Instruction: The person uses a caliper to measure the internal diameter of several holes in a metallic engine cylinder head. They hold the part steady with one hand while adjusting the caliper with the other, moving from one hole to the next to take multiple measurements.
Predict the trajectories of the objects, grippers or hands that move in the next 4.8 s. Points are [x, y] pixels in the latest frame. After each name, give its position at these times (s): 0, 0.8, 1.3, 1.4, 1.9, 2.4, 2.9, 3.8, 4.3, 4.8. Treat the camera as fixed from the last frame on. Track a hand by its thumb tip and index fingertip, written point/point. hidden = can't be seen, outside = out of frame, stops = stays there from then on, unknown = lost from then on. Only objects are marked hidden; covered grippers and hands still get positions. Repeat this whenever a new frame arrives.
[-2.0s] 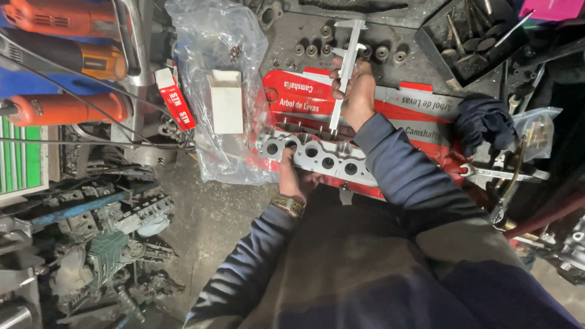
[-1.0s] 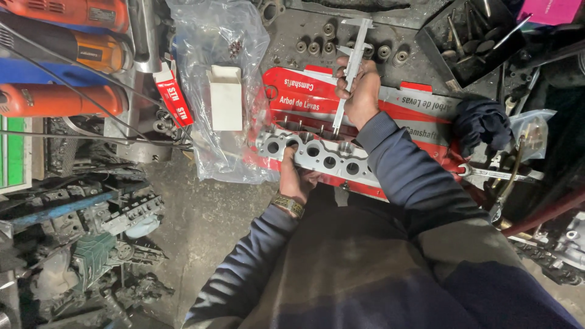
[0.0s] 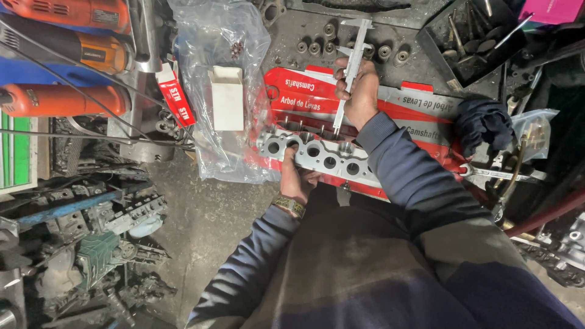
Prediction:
steel vernier caliper: [351, 70] [352, 42] [331, 77] [329, 79] [329, 81] [330, 81] [337, 76] [388, 78] [390, 62] [385, 72]
aluminium cylinder head: [329, 159] [325, 157] [326, 152] [327, 154] [326, 154] [327, 154] [327, 150] [332, 152] [340, 157] [345, 154]
left hand: [291, 150]/[308, 152] [288, 149]/[304, 150] [296, 138]/[305, 148] [296, 137]/[306, 148] [295, 138]/[305, 150] [296, 139]/[307, 150] [297, 135]/[308, 148] [319, 152]/[341, 162] [342, 155]/[344, 147] [356, 147]/[351, 155]
right hand: [359, 64]/[341, 62] [343, 42]/[343, 50] [324, 86]/[324, 67] [322, 88]/[319, 70] [320, 91]/[315, 73] [319, 91]/[315, 75] [323, 84]/[323, 62] [373, 78]/[378, 70] [419, 44]/[381, 50] [409, 57]/[375, 64]

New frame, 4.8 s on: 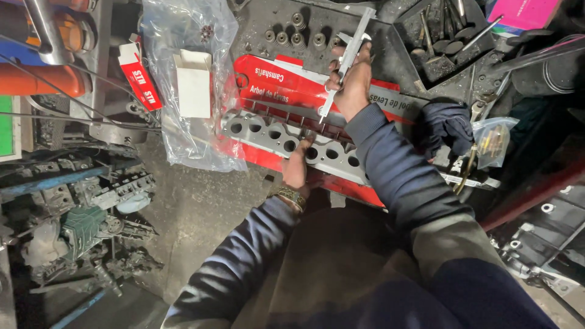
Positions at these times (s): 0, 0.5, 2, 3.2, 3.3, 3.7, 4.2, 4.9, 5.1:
steel vernier caliper: [348, 60] [342, 64] [342, 65] [332, 107] [332, 112] [333, 117] [333, 120] [371, 47] [368, 55]
left hand: [309, 140]/[310, 147] [313, 138]/[300, 152] [309, 140]/[304, 143] [319, 136]/[303, 148] [320, 135]/[302, 148] [319, 136]/[301, 152] [318, 137]/[300, 153] [310, 157]/[320, 160] [311, 157]/[318, 158]
right hand: [372, 45]/[337, 52] [354, 53]/[330, 59] [349, 61]/[331, 62] [323, 120]/[314, 98] [323, 124]/[314, 102] [322, 127]/[310, 107] [321, 130]/[311, 107] [404, 35]/[361, 35] [387, 43]/[355, 52]

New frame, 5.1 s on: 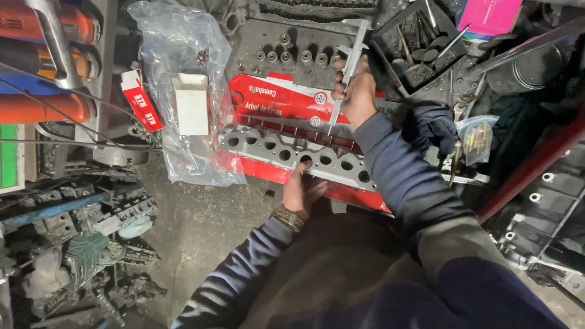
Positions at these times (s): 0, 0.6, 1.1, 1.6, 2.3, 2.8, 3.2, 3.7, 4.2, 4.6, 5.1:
steel vernier caliper: [351, 67] [346, 76] [344, 79] [342, 81] [342, 50] [332, 97] [341, 107] [342, 110] [342, 113] [343, 114] [364, 47]
right hand: [367, 55]/[339, 65] [353, 75]/[334, 77] [352, 75]/[332, 79] [356, 73]/[329, 82] [339, 31]/[328, 58] [323, 109]/[321, 90] [329, 116]/[321, 93] [333, 118]/[325, 98] [332, 121]/[324, 100] [333, 120]/[325, 100] [352, 46]/[349, 40]

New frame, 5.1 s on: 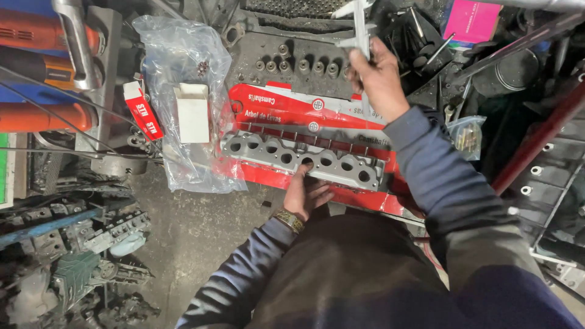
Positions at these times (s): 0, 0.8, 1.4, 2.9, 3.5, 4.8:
steel vernier caliper: [364, 53] [335, 87] [334, 88] [334, 87] [333, 89] [339, 93]
aluminium cylinder head: [301, 160] [295, 160] [295, 161] [293, 163] [291, 177] [292, 175]
left hand: [307, 167]/[315, 167] [309, 160]/[311, 174] [309, 160]/[312, 176] [308, 164]/[310, 176] [303, 190]/[304, 184] [298, 188]/[307, 181]
right hand: [353, 52]/[350, 47] [342, 81]/[324, 85] [341, 84]/[323, 86] [343, 80]/[323, 86] [346, 81]/[319, 91] [353, 83]/[328, 94]

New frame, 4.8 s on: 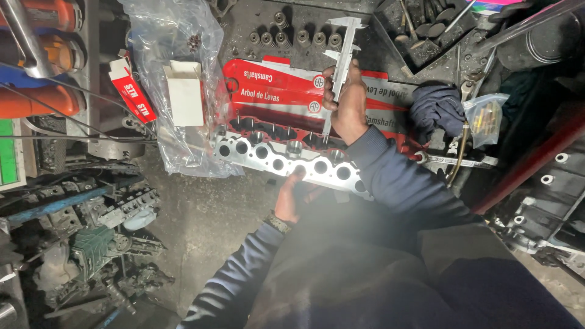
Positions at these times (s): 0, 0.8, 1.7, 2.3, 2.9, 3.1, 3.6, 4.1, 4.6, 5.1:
steel vernier caliper: [341, 72] [340, 72] [326, 47] [330, 108] [334, 113] [335, 113] [336, 114] [390, 32] [364, 63] [366, 71]
aluminium cylinder head: [292, 162] [291, 162] [293, 155] [300, 146] [300, 147] [301, 147] [300, 146] [298, 146] [292, 146] [291, 147]
left hand: [298, 176]/[308, 168] [303, 172]/[305, 165] [299, 168]/[311, 165] [312, 152]/[316, 162] [312, 152]/[317, 161] [312, 153]/[317, 160] [313, 152]/[316, 160] [301, 148]/[333, 158] [303, 148]/[333, 159] [303, 141]/[329, 165]
right hand: [357, 61]/[329, 74] [356, 60]/[326, 73] [305, 63]/[329, 55] [320, 117]/[308, 98] [320, 120]/[310, 102] [323, 121]/[311, 103] [323, 121]/[312, 103] [377, 31]/[382, 32] [390, 45]/[354, 53] [376, 60]/[353, 63]

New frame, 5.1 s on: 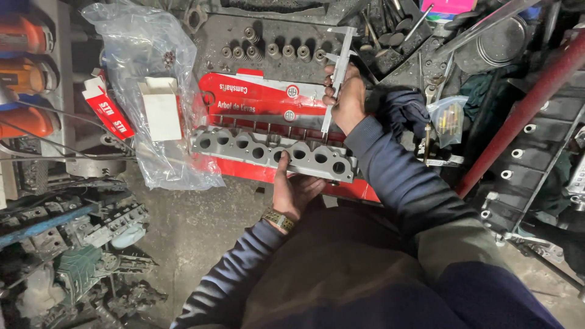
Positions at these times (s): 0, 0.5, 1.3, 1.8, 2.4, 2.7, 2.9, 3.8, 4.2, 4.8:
steel vernier caliper: [339, 76] [338, 77] [337, 77] [335, 76] [312, 77] [296, 139] [288, 176] [323, 157] [366, 59] [348, 74]
left hand: [282, 147]/[311, 169] [282, 147]/[311, 170] [281, 148]/[311, 169] [282, 149]/[312, 168] [278, 149]/[299, 164] [277, 149]/[304, 164] [272, 150]/[311, 166] [274, 157]/[306, 171] [296, 157]/[326, 164] [297, 160]/[317, 161]
right hand: [348, 66]/[327, 69] [346, 67]/[327, 71] [345, 68]/[325, 71] [346, 65]/[323, 73] [296, 95]/[301, 56] [283, 140]/[273, 128] [274, 175]/[262, 165] [305, 160]/[294, 144] [351, 62]/[365, 57] [369, 56]/[350, 59]

